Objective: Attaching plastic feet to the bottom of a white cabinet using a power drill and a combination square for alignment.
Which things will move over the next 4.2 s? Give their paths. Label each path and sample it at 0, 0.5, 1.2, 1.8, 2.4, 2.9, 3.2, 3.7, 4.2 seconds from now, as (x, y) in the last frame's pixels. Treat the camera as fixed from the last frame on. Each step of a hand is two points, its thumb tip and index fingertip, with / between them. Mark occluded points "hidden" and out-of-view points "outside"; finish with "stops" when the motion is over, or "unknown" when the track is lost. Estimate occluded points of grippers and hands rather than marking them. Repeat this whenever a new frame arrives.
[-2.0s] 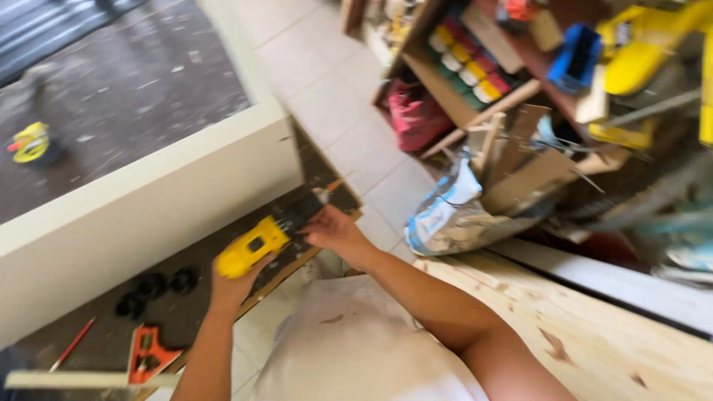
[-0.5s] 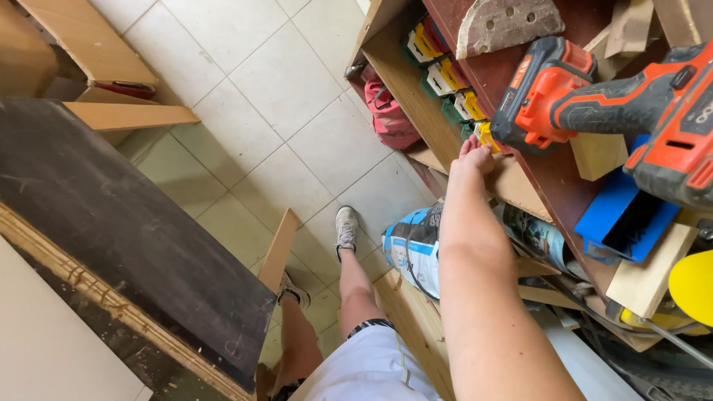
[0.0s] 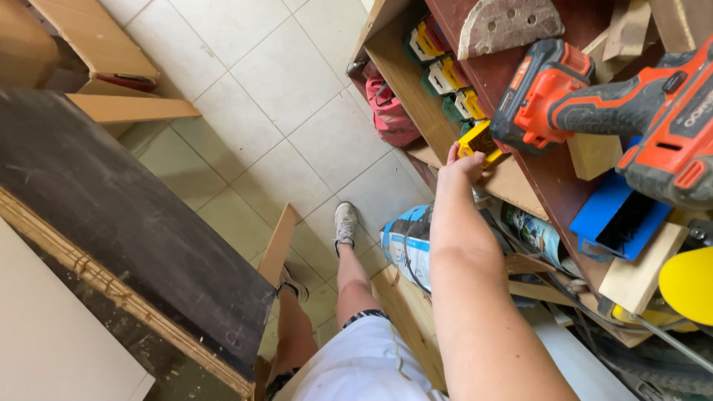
yellow bin of screws: (481, 144) (427, 173) outside outside outside outside outside outside outside
orange and black cordless drill: (618, 111) (618, 111) (618, 111) (618, 111) (618, 111) (618, 111) (656, 80) outside outside
right hand: (482, 149)/(473, 159) (418, 198)/(417, 191) (345, 394)/(336, 374) outside outside (596, 217)/(581, 203) outside outside outside

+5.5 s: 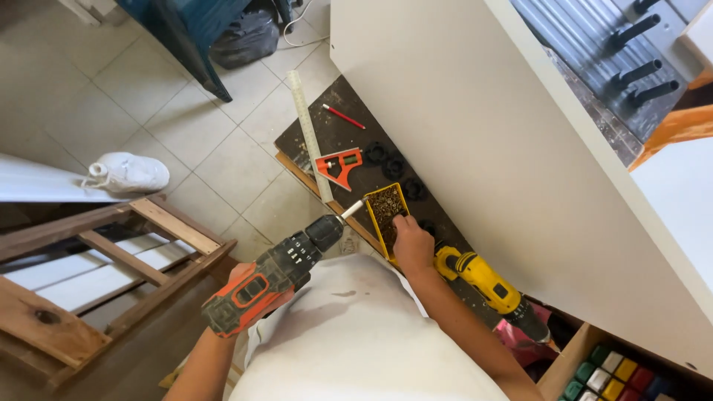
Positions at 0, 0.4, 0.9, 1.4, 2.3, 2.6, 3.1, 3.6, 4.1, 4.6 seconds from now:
orange and black cordless drill: (271, 278) (241, 230) (217, 194) (232, 161) (242, 144) (231, 150) (201, 123) (201, 125) (192, 116) (183, 106)
black plastic foot base: (413, 189) (413, 189) (413, 189) (411, 188) (406, 186) (404, 185) (408, 39) (396, 14) outside outside
small brass screw: hidden hidden (322, 173) (354, 142) (371, 165) (366, 171) (334, 129) (329, 127) (318, 114) (297, 89)
left hand: (286, 295)/(284, 281) (244, 244)/(240, 228) (215, 193)/(190, 173) (238, 166)/(220, 146) (251, 164)/(255, 153) (240, 170)/(243, 163) (201, 140)/(197, 129) (197, 139)/(193, 124) (184, 125)/(182, 114) (162, 101)/(179, 83)
right hand: (402, 231)/(396, 229) (400, 222)/(392, 220) (324, 171)/(325, 170) (357, 136)/(354, 137) (393, 177)/(408, 173) (391, 181)/(406, 170) (393, 32)/(376, 20) outside outside outside

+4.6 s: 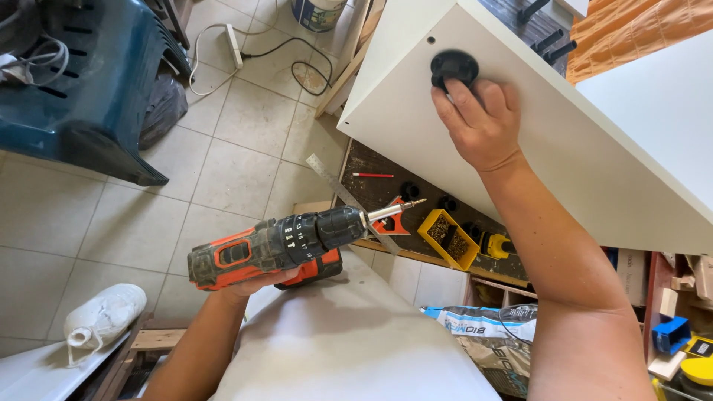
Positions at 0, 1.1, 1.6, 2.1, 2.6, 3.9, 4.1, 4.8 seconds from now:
orange and black cordless drill: (271, 248) (354, 196) (365, 190) (380, 201) (386, 203) stops
small brass screw: (420, 202) (460, 80) (462, 70) stops
left hand: (295, 265)/(299, 240) (341, 190)/(338, 198) (347, 176)/(345, 198) (386, 208)/(381, 195) (392, 210)/(387, 191) (400, 207)/(389, 179) (397, 206)/(388, 178) (389, 204)/(385, 178)
right hand: (442, 86)/(435, 91) (439, 85)/(442, 97) (435, 82)/(450, 102) (432, 83)/(449, 97) (436, 88)/(435, 90) (437, 87)/(443, 95) (438, 88)/(442, 95) (436, 87)/(444, 100)

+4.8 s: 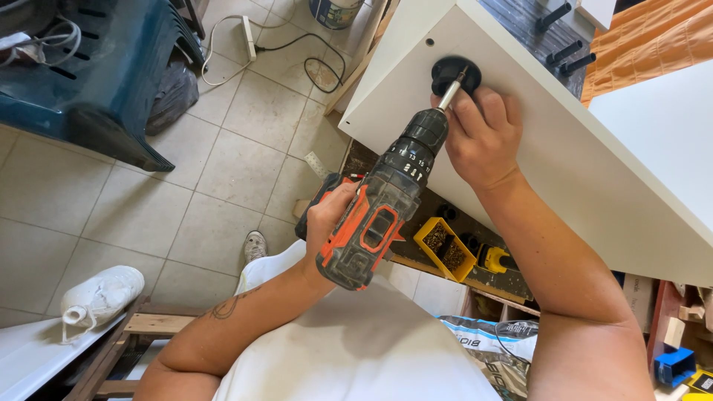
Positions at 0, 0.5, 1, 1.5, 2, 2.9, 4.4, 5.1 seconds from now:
orange and black cordless drill: (377, 209) (376, 207) (374, 205) (375, 206) (371, 201) (380, 201) (384, 207) (387, 199)
left hand: (379, 211)/(377, 184) (379, 214)/(377, 194) (383, 217)/(375, 213) (383, 218)/(370, 217) (388, 218)/(371, 206) (390, 220)/(369, 215) (384, 214)/(380, 203) (383, 207)/(362, 213)
right hand: (436, 93)/(445, 107) (501, 55)/(533, 34) (517, 45)/(515, 70) (516, 46)/(513, 71) (496, 56)/(514, 59) (466, 84)/(519, 60) stops

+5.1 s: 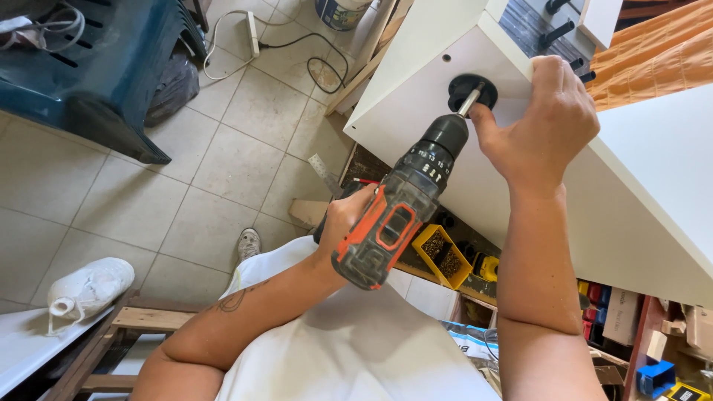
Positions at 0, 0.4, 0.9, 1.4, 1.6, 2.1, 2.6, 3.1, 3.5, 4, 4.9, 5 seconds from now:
orange and black cordless drill: (396, 209) (390, 206) (265, 244) (277, 251) (281, 258) (283, 265) (301, 283) (299, 285) (314, 267) (372, 214) (382, 213) (387, 214)
small brass screw: hidden hidden hidden hidden hidden (443, 236) (428, 204) (421, 209) (431, 189) (466, 95) (446, 88) (450, 89)
left hand: (391, 217)/(370, 223) (386, 207)/(365, 220) (354, 215)/(344, 220) (287, 262)/(282, 246) (289, 273)/(284, 257) (293, 278)/(284, 258) (302, 281)/(307, 266) (299, 285)/(307, 268) (317, 275)/(318, 256) (383, 217)/(376, 194) (383, 216)/(378, 191) (377, 214)/(381, 185)
right hand: (476, 100)/(530, 83) (475, 96)/(530, 79) (447, 237)/(454, 241) (433, 238)/(434, 235) (433, 239)/(434, 237) (442, 241)/(440, 238) (429, 203)/(433, 201) (426, 205)/(427, 204) (421, 192)/(424, 192) (465, 99)/(462, 92) (541, 70)/(547, 82) (520, 44)/(525, 38)

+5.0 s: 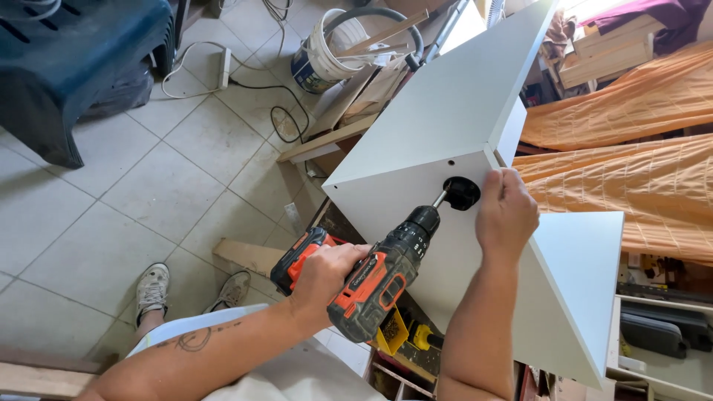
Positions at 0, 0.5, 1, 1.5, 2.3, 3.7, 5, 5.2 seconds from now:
orange and black cordless drill: (379, 277) (377, 273) (377, 273) (377, 276) (379, 265) (311, 300) (311, 319) (320, 324)
small brass screw: hidden hidden hidden hidden hidden hidden (401, 273) (420, 266)
left hand: (369, 276)/(377, 251) (368, 273)/(376, 257) (379, 275)/(376, 260) (382, 277)/(374, 261) (384, 277)/(376, 255) (324, 313)/(319, 305) (315, 349)/(319, 305) (329, 359)/(334, 309)
right hand: (503, 173)/(497, 166) (494, 167)/(493, 190) (495, 163)/(492, 184) (492, 164)/(490, 186) (492, 164)/(490, 187) (371, 305)/(372, 302) (403, 279)/(403, 277) (423, 268)/(425, 264)

